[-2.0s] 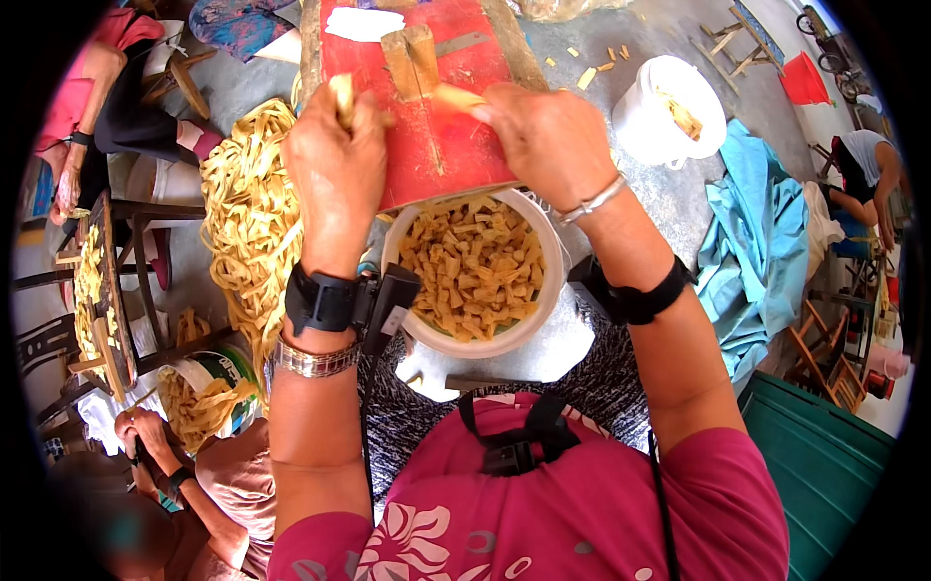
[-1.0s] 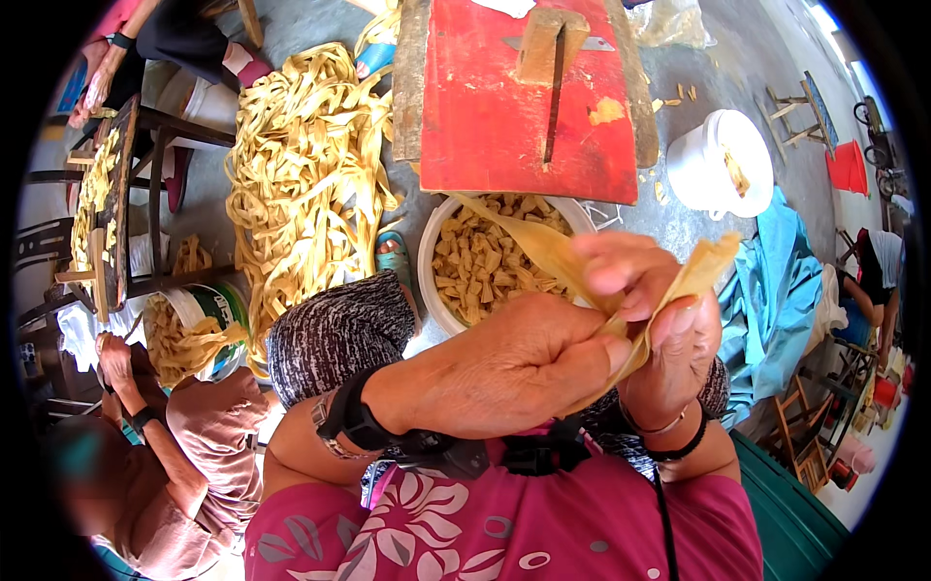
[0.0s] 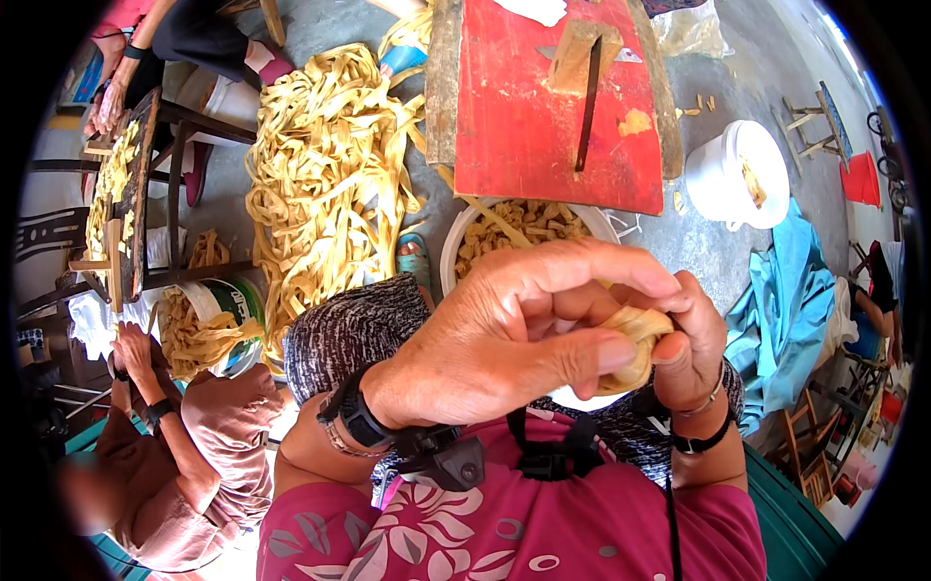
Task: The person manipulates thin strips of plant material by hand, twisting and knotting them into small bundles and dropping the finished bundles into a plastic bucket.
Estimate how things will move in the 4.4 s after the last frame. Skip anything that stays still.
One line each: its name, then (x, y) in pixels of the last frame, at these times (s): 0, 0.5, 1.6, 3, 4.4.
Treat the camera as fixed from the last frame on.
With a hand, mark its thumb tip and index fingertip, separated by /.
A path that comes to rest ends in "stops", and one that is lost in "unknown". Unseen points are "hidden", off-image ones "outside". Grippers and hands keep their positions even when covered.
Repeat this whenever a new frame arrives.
long yellow strip: (628, 346) (614, 347) (605, 287) (638, 152) (586, 292)
left hand: (629, 348)/(662, 276) (617, 330)/(661, 262) (530, 182)/(614, 243) (514, 73)/(501, 91) (608, 366)/(613, 354)
right hand: (656, 361)/(626, 295) (634, 321)/(609, 270) (664, 294)/(645, 293) (649, 166)/(654, 183) (637, 287)/(618, 320)

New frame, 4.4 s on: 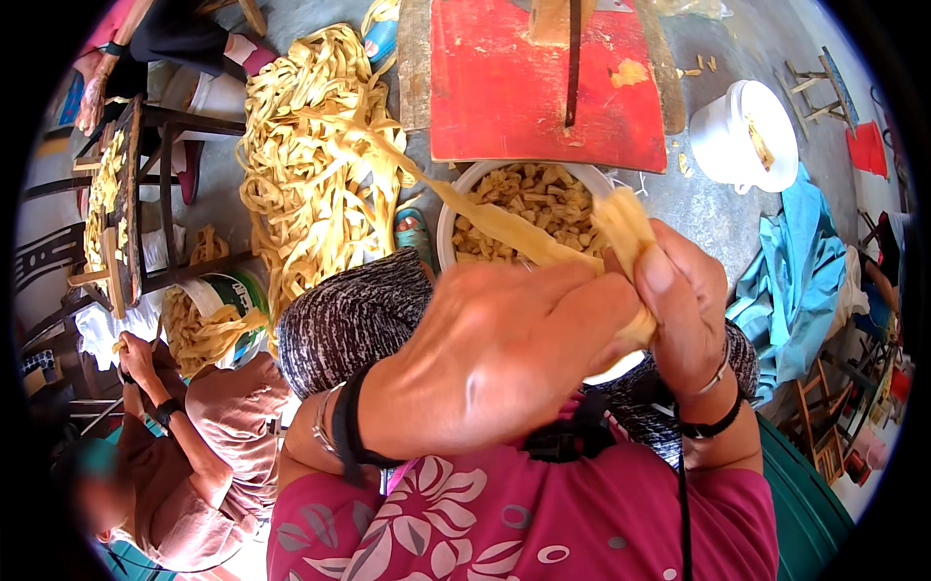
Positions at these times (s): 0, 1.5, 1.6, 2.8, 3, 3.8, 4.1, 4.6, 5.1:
long yellow strip: (582, 261) (594, 303) (604, 240) (589, 229) (603, 201) (651, 225) (562, 319) (606, 261) (621, 312)
left hand: (610, 345)/(614, 332) (561, 173)/(636, 240) (502, 134)/(612, 200) (540, 168)/(550, 188) (526, 135)/(543, 151) (608, 246)/(589, 248) (567, 184)/(603, 220) (627, 341)/(608, 336) (607, 295)/(608, 277)
right hand: (639, 254)/(620, 291) (700, 225)/(642, 224) (727, 221)/(679, 228) (628, 274)/(622, 276) (664, 237)/(657, 250) (697, 257)/(677, 243) (592, 441)/(584, 415) (680, 257)/(646, 271) (637, 279)/(614, 273)

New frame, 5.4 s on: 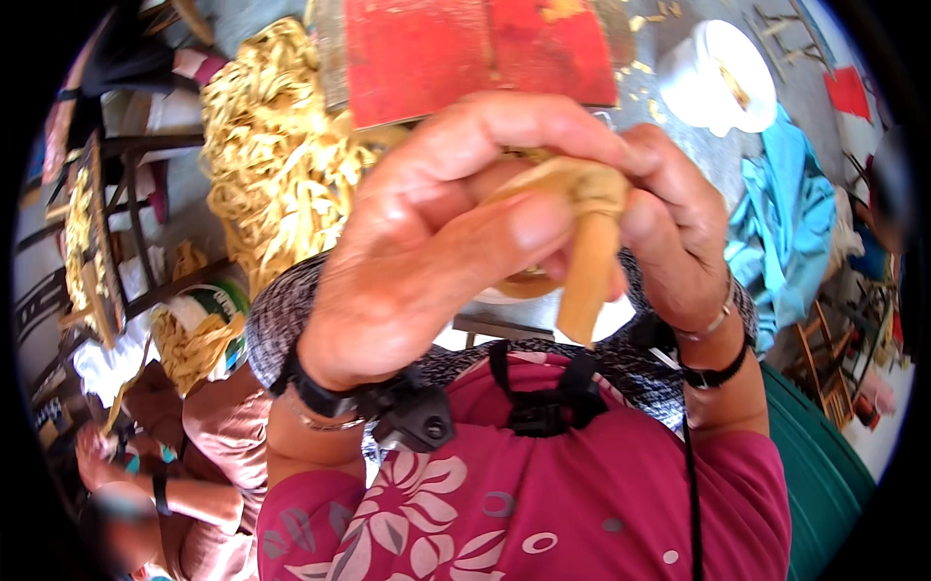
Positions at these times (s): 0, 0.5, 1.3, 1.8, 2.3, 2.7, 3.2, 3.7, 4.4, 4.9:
long yellow strip: (585, 211) (564, 181) (516, 198) (544, 167) (536, 154) outside (577, 177) (618, 269) (583, 238) (581, 217)
left hand: (577, 203)/(589, 129) (540, 131)/(584, 131) (481, 100)/(567, 166) (494, 94)/(548, 139) (438, 94)/(453, 91) outside (560, 176)/(560, 202) (587, 202)/(577, 259) (570, 219)/(573, 187) (599, 221)/(629, 150)
right hand: (610, 207)/(571, 175) (622, 165)/(577, 123) (580, 220)/(566, 202) (587, 205)/(582, 214) (607, 194)/(613, 210) (603, 12)/(626, 28) (590, 222)/(599, 213) (695, 225)/(645, 245) (589, 191)/(573, 215) (611, 230)/(597, 164)

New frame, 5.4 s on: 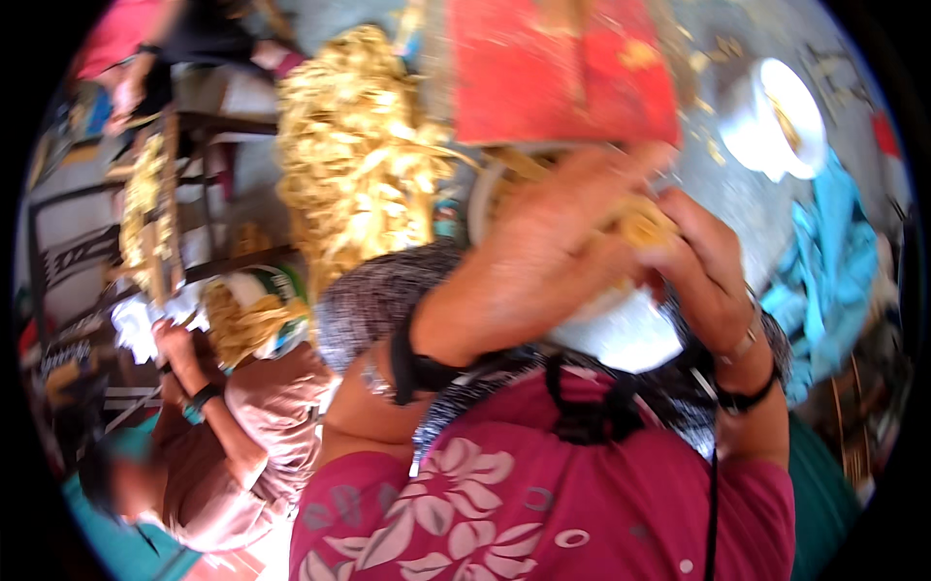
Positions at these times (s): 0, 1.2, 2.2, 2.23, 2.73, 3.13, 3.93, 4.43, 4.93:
long yellow strip: (640, 225) (593, 203) (617, 214) (621, 213) (593, 36) (648, 151) (661, 247) (664, 250) (675, 234)
left hand: (639, 241)/(654, 158) (533, 106)/(632, 173) (572, 152)/(572, 145) (563, 143)/(563, 134) (538, 10)/(542, 18) (619, 229)/(605, 225) (649, 267)/(649, 256) (637, 231)/(627, 212) (664, 220)/(675, 199)
right hand: (653, 239)/(624, 204) (638, 261)/(603, 249) (660, 261)/(657, 284) (667, 259)/(664, 283) (654, 59)/(665, 77) (684, 197)/(669, 182) (690, 187)/(664, 201) (663, 215)/(649, 242) (712, 226)/(680, 196)

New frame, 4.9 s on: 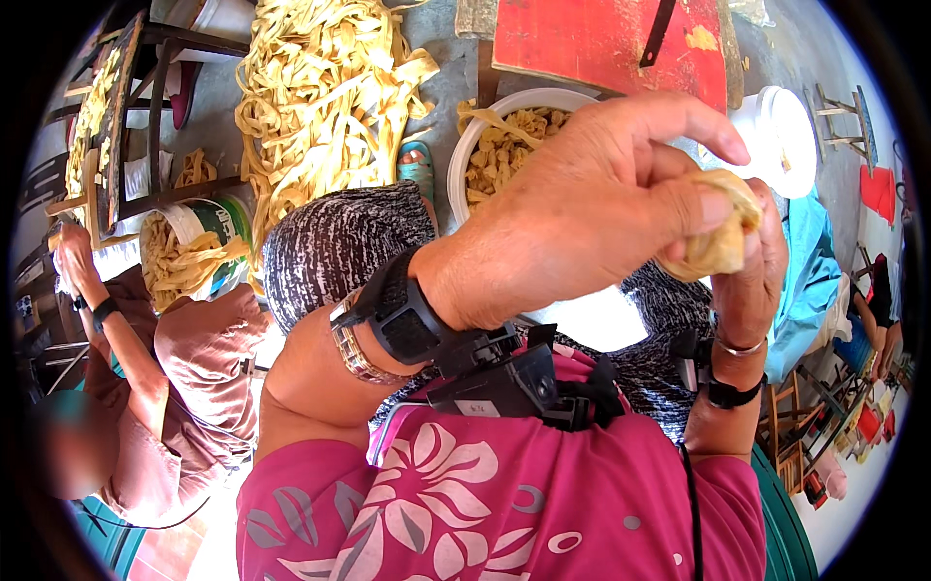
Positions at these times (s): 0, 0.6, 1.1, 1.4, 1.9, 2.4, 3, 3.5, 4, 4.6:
long yellow strip: (716, 225) (728, 201) (712, 232) (658, 220) (647, 202) (673, 179) (662, 173) (698, 1) (724, 101) (631, 259)
left hand: (725, 209)/(733, 189) (745, 229)/(742, 219) (720, 119)/(744, 222) (671, 91)/(731, 190) (672, 99)/(717, 201) (699, 85)/(676, 137) (636, 113)/(644, 113) outside (642, 69)/(624, 78) (644, 144)/(654, 181)
right hand: (751, 227)/(712, 186) (733, 216)/(715, 156) (809, 261)/(716, 154) (802, 219)/(730, 185) (692, 238)/(670, 239) (697, 230)/(688, 236) (692, 237)/(686, 243) (742, 57)/(746, 75) (747, 144)/(735, 155) (648, 345)/(635, 330)

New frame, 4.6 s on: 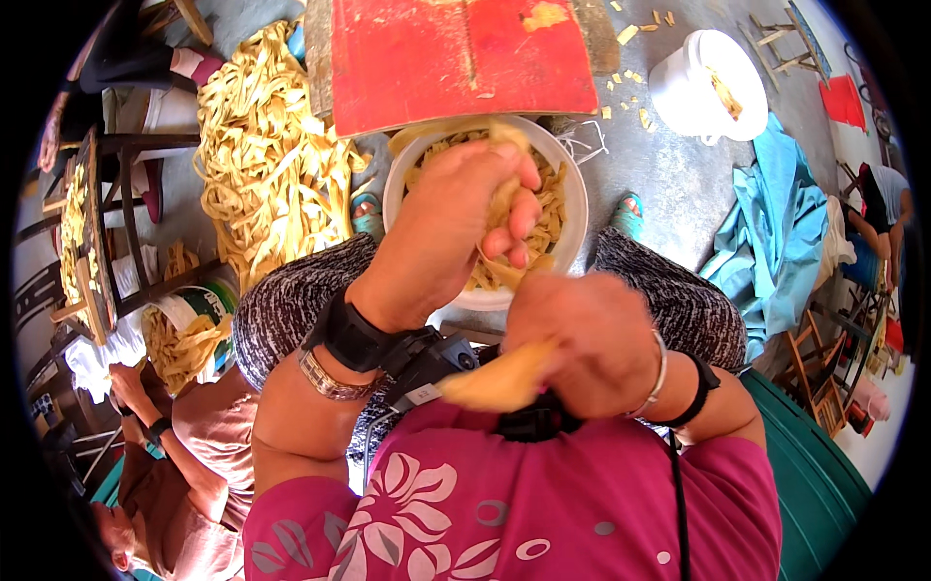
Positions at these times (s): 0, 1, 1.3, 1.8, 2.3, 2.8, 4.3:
long yellow strip: (509, 276) (568, 238) (538, 225) (584, 203) (559, 229) (551, 212) outside
left hand: (512, 152)/(538, 184) (543, 224)/(533, 196) (554, 207)/(569, 159) (573, 223)/(613, 162) (571, 196)/(581, 161) (467, 112)/(572, 185) outside
right hand: (521, 362)/(520, 346) (563, 172)/(550, 208) (575, 231)/(545, 199) (642, 182)/(582, 168) (615, 175)/(583, 145) (702, 159)/(664, 183) (609, 23)/(616, 34)

